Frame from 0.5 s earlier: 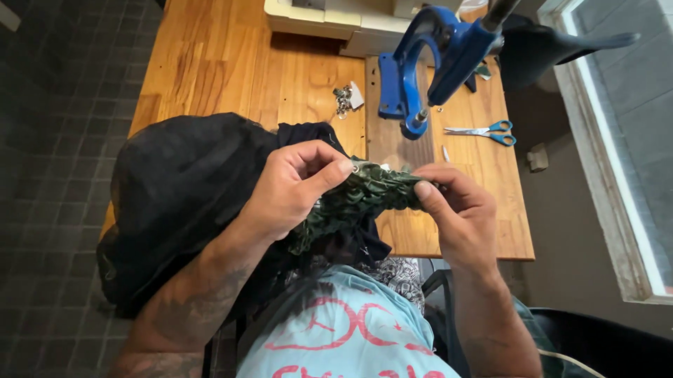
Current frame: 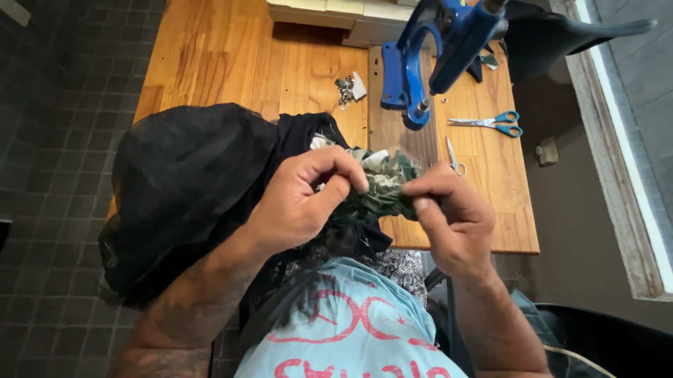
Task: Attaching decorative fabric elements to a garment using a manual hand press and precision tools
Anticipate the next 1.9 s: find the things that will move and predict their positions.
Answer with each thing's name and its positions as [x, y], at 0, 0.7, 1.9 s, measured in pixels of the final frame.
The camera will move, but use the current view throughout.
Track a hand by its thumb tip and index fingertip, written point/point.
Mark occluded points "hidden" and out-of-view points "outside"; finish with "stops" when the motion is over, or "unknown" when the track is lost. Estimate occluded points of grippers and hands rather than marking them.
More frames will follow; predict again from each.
green and white patterned gathered garment: [376, 187] [370, 182] [358, 187]
left hand: [348, 175]/[366, 186] [365, 198]/[372, 186] [359, 209]/[360, 169]
right hand: [413, 195]/[406, 190] [389, 202]/[393, 191] [372, 220]/[381, 185]

